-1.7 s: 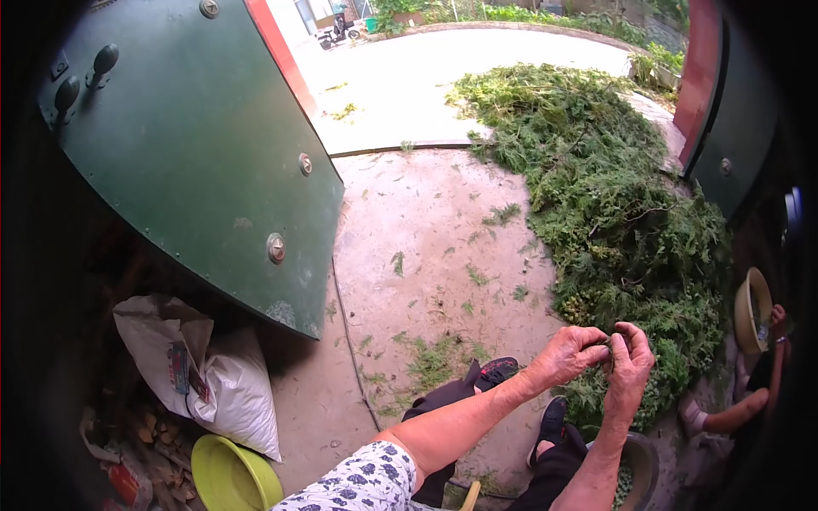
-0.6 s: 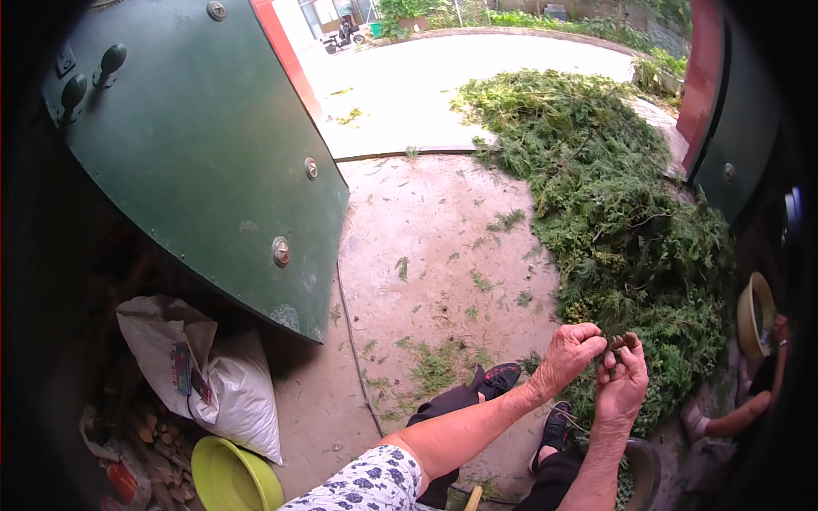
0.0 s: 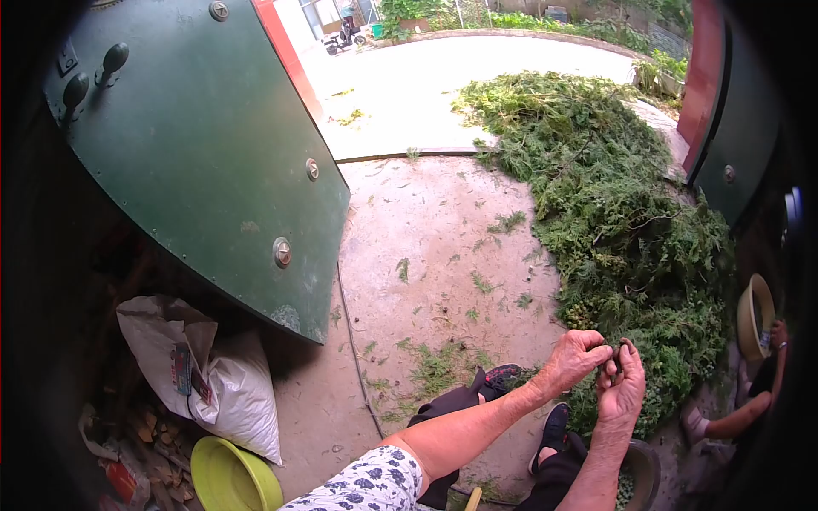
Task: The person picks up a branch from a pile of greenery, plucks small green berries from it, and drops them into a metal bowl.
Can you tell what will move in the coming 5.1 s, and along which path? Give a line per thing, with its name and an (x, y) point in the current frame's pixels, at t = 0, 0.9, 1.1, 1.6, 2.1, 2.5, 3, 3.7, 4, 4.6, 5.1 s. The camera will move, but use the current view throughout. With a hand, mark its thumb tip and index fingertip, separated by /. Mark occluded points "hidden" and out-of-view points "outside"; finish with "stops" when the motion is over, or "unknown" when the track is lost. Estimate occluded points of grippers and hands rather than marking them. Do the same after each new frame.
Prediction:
thin forked cypress branch: (588, 370) (586, 370) (584, 364) (591, 360) (594, 361) (584, 351) (581, 355) (575, 351) (565, 343) (563, 338) (555, 331)
left hand: (607, 348)/(597, 359) (604, 343)/(592, 354) (602, 333)/(589, 345) (606, 332)/(598, 342) (610, 336)/(607, 341) (602, 322)/(600, 321) (603, 327)/(602, 323) (597, 317)/(597, 318) (583, 298)/(587, 298) (564, 284)/(570, 286) (532, 269)/(544, 270)
right hand: (629, 346)/(626, 340) (637, 347)/(632, 341) (638, 348)/(635, 341) (629, 346)/(625, 340) (626, 347)/(622, 344) (622, 350)/(626, 339) (623, 351)/(624, 342) (672, 390)/(674, 380) (637, 470)/(643, 468) (583, 364)/(597, 340) (614, 354)/(622, 343)

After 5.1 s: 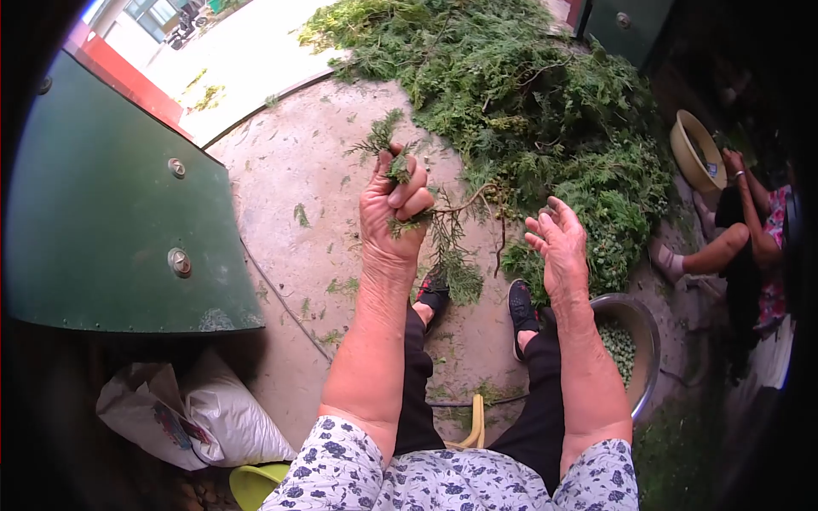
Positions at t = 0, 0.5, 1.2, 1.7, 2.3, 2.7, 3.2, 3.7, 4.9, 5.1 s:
thin forked cypress branch: (442, 215) (440, 202) (567, 152) (539, 184) (488, 374) hidden hidden hidden hidden hidden
leafy cypress branch with green berries: hidden hidden hidden hidden hidden hidden (580, 255) (573, 243) (576, 224) (568, 221)
left hand: (381, 155)/(392, 148) (367, 156)/(366, 167) (378, 174)/(377, 182) (373, 177)/(374, 173) (352, 178)/(355, 174) (358, 173)/(360, 169) (414, 174)/(418, 170) (473, 174)/(476, 172) (461, 178)/(466, 173) (463, 181)/(467, 176)
right hand: (540, 215)/(546, 200) (513, 240)/(518, 224) (581, 208)/(567, 213) (578, 214)/(569, 221) (509, 367)/(516, 360) (501, 21)/(507, 16) (564, 311)/(563, 306) (585, 235)/(588, 237) (610, 251)/(599, 235) (606, 252)/(597, 232)

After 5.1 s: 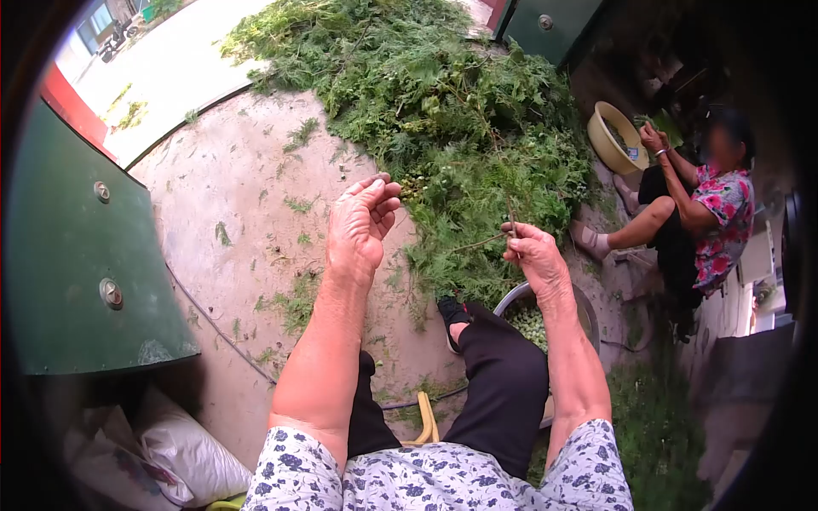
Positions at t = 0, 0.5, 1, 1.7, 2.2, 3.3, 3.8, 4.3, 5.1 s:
leafy cypress branch with green berries: (483, 211) (466, 188) (397, 154) (313, 213) (373, 219) (389, 230) (410, 234) (398, 228) (412, 224)
left hand: (377, 183)/(381, 177) (370, 186)/(373, 181) (337, 163)/(346, 159) (326, 173)/(330, 164) (394, 192)/(400, 189) (397, 197)/(408, 201) (435, 217)/(441, 220) (443, 225)/(442, 225) (446, 234)/(440, 220)
right hand: (524, 236)/(514, 219) (518, 188)/(503, 168) (423, 252)/(419, 226) (430, 250)/(424, 235) (461, 193)/(462, 181) (492, 187)/(470, 191) (508, 186)/(511, 190) (456, 203)/(449, 200) (443, 213)/(438, 203)

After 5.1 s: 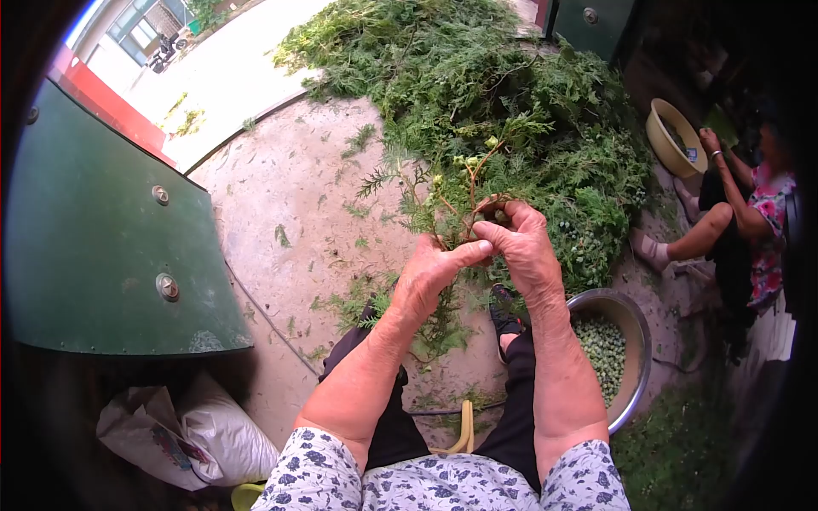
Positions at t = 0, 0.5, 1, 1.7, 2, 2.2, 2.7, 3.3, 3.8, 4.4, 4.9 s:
leafy cypress branch with green berries: (447, 236) (453, 239) (450, 235) (454, 230) (454, 230) (455, 235) (478, 254) (431, 245) (439, 235) (455, 237) (468, 246)
left hand: (484, 246)/(480, 232) (471, 228)/(480, 247) (457, 221)/(463, 250) (455, 222)/(459, 249) (453, 223)/(458, 251) (455, 226)/(458, 259) (494, 255)/(484, 287) (450, 258)/(464, 244) (463, 235)/(460, 257) (473, 254)/(467, 262) (474, 249)/(459, 246)
right hand: (480, 225)/(476, 214) (477, 227)/(475, 218) (520, 217)/(517, 209) (532, 207)/(525, 181) (533, 206)/(532, 182) (533, 205)/(536, 188) (570, 202)/(570, 200) (627, 253)/(627, 247) (602, 328)/(603, 318) (470, 230)/(462, 214) (487, 228)/(485, 217)

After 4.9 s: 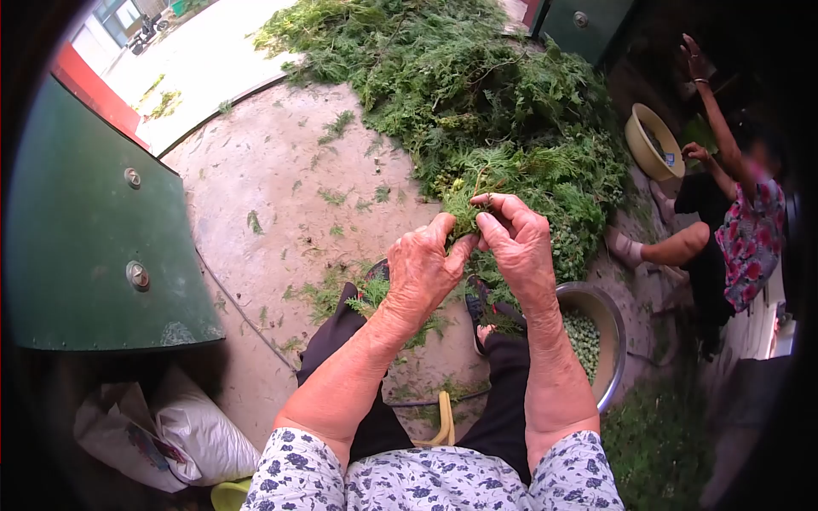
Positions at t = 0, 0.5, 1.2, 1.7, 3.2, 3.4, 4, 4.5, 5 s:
left hand: (465, 236)/(450, 233) (471, 242)/(464, 235) (477, 239)/(479, 235) (476, 235)/(472, 239) (440, 208)/(437, 200) (445, 203)/(445, 197) (465, 218)/(466, 217) (473, 229)/(472, 233) (475, 231)/(466, 230)
right hand: (482, 215)/(479, 204) (474, 230)/(471, 214) (488, 221)/(485, 206) (515, 206)/(504, 203) (464, 232)/(451, 227) (454, 236)/(442, 233) (465, 222)/(485, 185) (464, 222)/(483, 208) (496, 206)/(482, 214)

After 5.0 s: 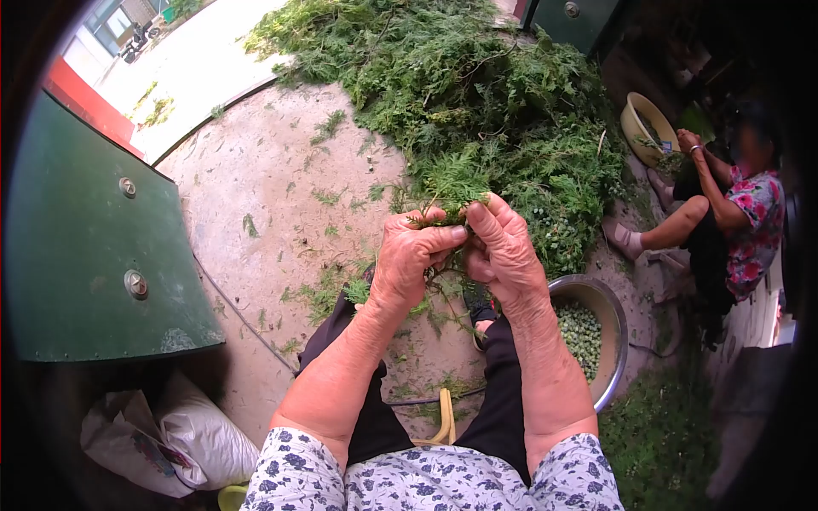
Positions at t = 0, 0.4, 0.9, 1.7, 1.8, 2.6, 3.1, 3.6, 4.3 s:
leafy cypress branch with green berries: (447, 227) (449, 231) (445, 233) (458, 233) (457, 232) (436, 245) (466, 255) (466, 260) (459, 244)
left hand: (462, 228)/(453, 228) (455, 215)/(444, 223) (469, 228)/(461, 225) (470, 221)/(467, 224) (470, 221)/(470, 221) (439, 222)/(429, 228) (457, 235)/(453, 239) (465, 241)/(461, 244) (453, 219)/(454, 220)
right hand: (481, 202)/(469, 211) (511, 198)/(496, 211) (497, 208)/(489, 210) (511, 196)/(490, 208) (512, 198)/(491, 208) (575, 195)/(557, 192) (504, 200)/(468, 206) (490, 207)/(469, 209) (495, 216)/(480, 204)

